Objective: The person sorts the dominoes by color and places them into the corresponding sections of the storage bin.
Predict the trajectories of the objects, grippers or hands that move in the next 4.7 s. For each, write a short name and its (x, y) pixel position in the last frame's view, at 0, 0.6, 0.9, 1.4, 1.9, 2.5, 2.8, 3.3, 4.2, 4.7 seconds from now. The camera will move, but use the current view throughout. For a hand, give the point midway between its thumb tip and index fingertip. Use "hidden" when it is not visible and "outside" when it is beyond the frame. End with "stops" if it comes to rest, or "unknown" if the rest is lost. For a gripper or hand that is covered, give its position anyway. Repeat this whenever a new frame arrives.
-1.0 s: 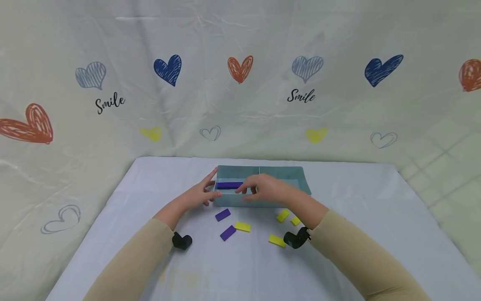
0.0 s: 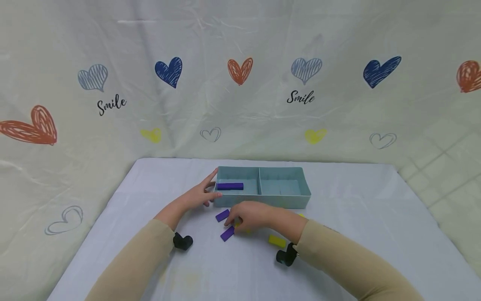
purple domino: (228, 234) (227, 234) (227, 232) (228, 222) (233, 201) (234, 184) (234, 182) (227, 182) (223, 184) (223, 184)
right hand: (235, 231) (234, 235) (233, 233) (235, 224) (240, 202) (242, 186) (240, 184) (234, 183) stops

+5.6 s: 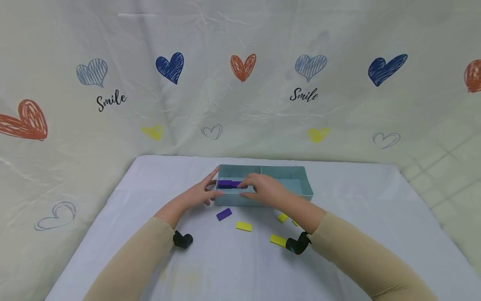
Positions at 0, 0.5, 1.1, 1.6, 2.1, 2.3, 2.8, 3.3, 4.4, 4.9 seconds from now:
purple domino: (224, 214) (224, 214) (224, 214) (225, 215) (225, 217) (227, 218) (228, 221) (235, 207) (237, 180) (237, 183)
right hand: (245, 195) (245, 207) (235, 217) (230, 218) (232, 220) (233, 221) (234, 224) (240, 210) (242, 182) (244, 184)

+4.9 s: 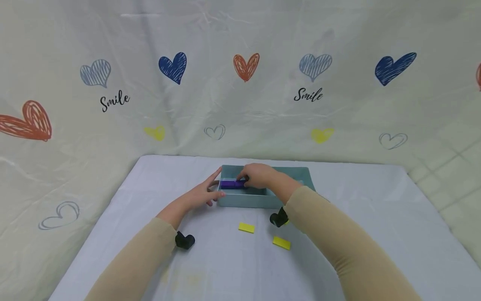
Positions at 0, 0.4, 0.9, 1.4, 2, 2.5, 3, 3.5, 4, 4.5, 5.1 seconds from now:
right hand: (246, 184) (246, 184) (245, 185) (245, 183) (256, 178) (286, 181) (317, 183) stops

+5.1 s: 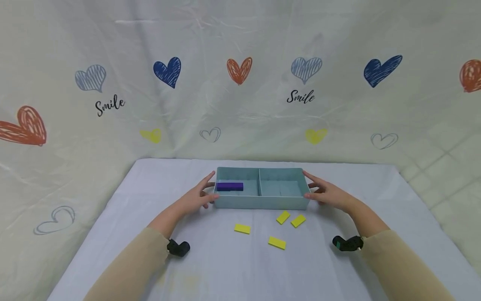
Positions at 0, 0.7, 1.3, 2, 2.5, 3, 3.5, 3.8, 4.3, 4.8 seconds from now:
yellow domino: (243, 228) (243, 228) (243, 228) (243, 228) (243, 228) (242, 229) (243, 225) (247, 217) (257, 195) (275, 180)
left hand: (223, 184) (218, 186) (223, 202) (245, 225) (250, 231) (249, 232) (251, 228) (254, 220) (264, 197) (283, 182)

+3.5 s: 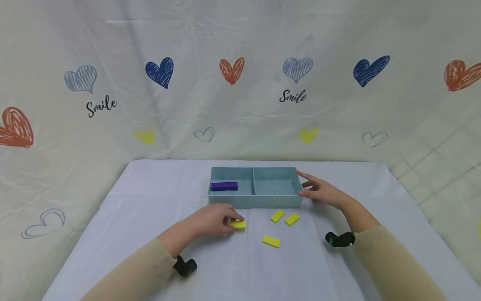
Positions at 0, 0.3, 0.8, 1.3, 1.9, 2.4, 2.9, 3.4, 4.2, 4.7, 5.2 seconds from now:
yellow domino: (238, 224) (242, 216) (251, 194) (268, 179) (285, 183) (285, 188) stops
left hand: (245, 227) (248, 218) (257, 196) (276, 181) (292, 184) (292, 187) (295, 188) (296, 187) (293, 179) (280, 195) (273, 212)

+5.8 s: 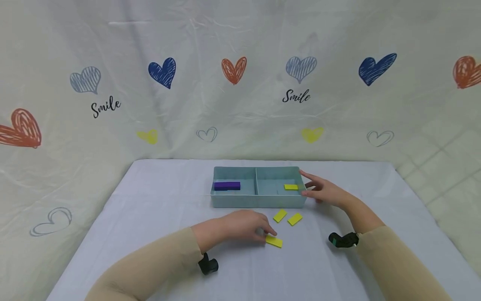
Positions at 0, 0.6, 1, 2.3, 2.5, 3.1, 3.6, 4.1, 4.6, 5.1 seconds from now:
yellow domino: (274, 242) (275, 243) (275, 245) (278, 190) stops
left hand: (277, 241) (280, 246) (280, 247) (284, 193) (285, 189) stops

